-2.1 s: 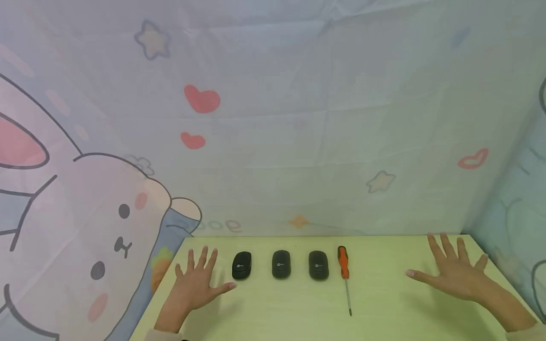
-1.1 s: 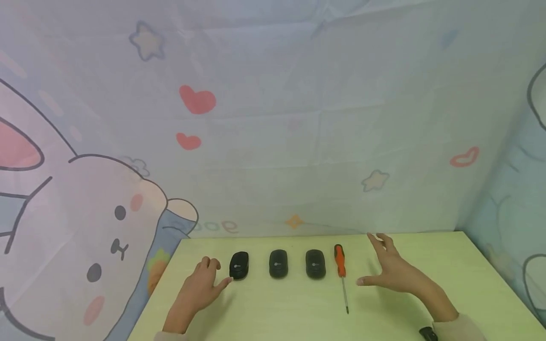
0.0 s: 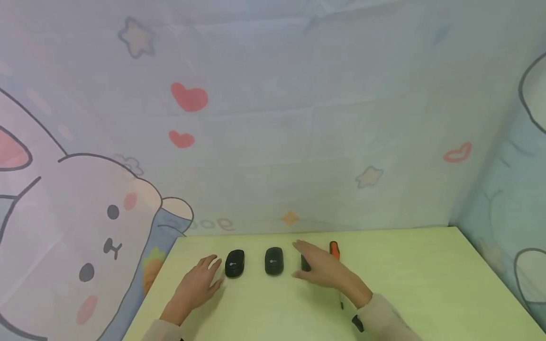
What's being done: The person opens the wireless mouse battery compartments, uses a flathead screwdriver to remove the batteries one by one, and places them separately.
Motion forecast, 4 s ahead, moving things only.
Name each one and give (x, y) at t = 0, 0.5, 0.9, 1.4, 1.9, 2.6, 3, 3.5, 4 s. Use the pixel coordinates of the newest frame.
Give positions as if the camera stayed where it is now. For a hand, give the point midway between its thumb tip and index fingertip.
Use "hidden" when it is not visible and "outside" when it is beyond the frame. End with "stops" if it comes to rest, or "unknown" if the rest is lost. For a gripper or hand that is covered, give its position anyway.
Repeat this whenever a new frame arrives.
right hand: (291, 253) (266, 257) (253, 260) (236, 267) (237, 264) stops

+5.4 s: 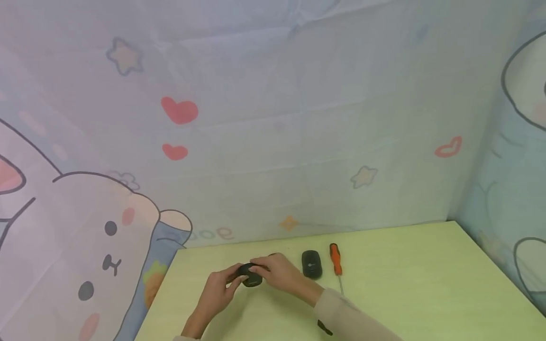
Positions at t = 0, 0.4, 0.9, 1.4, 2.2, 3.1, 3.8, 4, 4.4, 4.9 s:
black wireless mouse: (250, 275) (268, 283) (288, 291) (308, 297) (320, 304) (323, 308) (324, 310) (323, 313) stops
black battery cover: hidden hidden (291, 276) (312, 280) (325, 286) (327, 291) (327, 291) (327, 290) (327, 287) (332, 280)
left hand: (247, 265) (262, 267) (282, 272) (301, 283) (313, 292) (315, 295) (316, 299) stops
right hand: (250, 260) (266, 262) (286, 272) (308, 274) (317, 285) (318, 289) (318, 290) (318, 289) (320, 282) (328, 275)

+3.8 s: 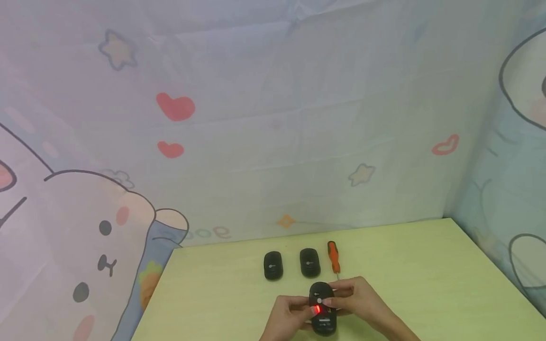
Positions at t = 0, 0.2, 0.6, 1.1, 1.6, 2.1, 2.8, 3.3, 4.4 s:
black battery cover: (326, 289) (325, 288) (325, 286) (330, 278) (341, 265) (354, 253) (364, 247) stops
right hand: (317, 288) (316, 287) (318, 280) (326, 273) (338, 259) (351, 248) (360, 242) stops

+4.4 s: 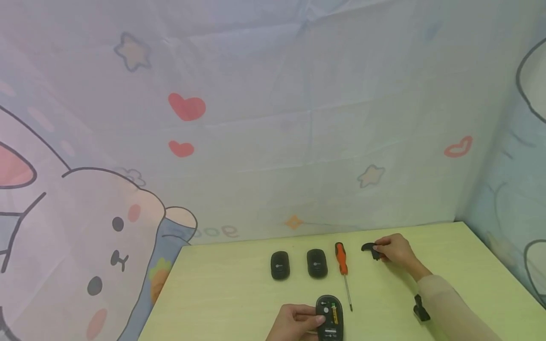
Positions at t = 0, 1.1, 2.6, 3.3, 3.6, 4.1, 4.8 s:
orange-handled screwdriver: (344, 270) (344, 270) (344, 270) (342, 269) (344, 269) (347, 261) (347, 254)
right hand: (367, 241) (365, 241) (333, 248) (333, 251) (333, 255) (336, 246) (333, 233)

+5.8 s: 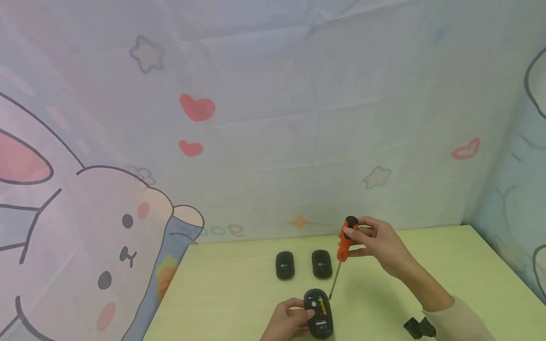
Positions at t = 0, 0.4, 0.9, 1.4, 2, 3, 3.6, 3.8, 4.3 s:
black wireless mouse: (318, 314) (318, 313) (317, 312) (317, 312) (316, 311) (318, 315) (319, 321) (319, 321) (321, 325)
orange-handled screwdriver: (342, 255) (338, 260) (334, 274) (334, 276) (332, 277) (330, 293) (331, 285) (331, 279) (334, 270)
right hand: (338, 227) (335, 234) (334, 257) (335, 261) (333, 262) (326, 284) (327, 267) (327, 261) (329, 244)

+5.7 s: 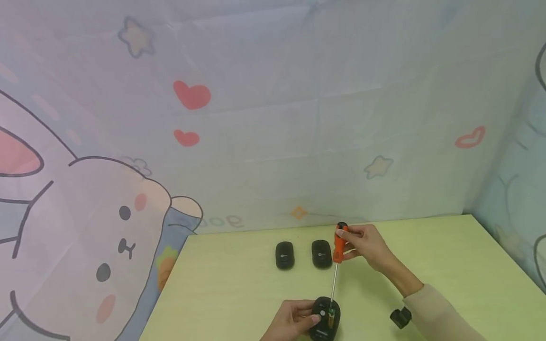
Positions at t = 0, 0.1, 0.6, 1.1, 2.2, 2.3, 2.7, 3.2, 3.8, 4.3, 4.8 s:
black wireless mouse: (324, 320) (324, 319) (320, 319) (311, 317) stops
orange-handled screwdriver: (338, 257) (338, 255) (348, 245) (355, 249) (359, 254) (358, 256) (358, 259) (358, 261) stops
left hand: (319, 302) (318, 301) (313, 302) (306, 300) (304, 303) stops
right hand: (330, 230) (331, 227) (345, 217) (352, 220) (350, 227) (351, 228) (349, 231) (348, 234) (347, 236) stops

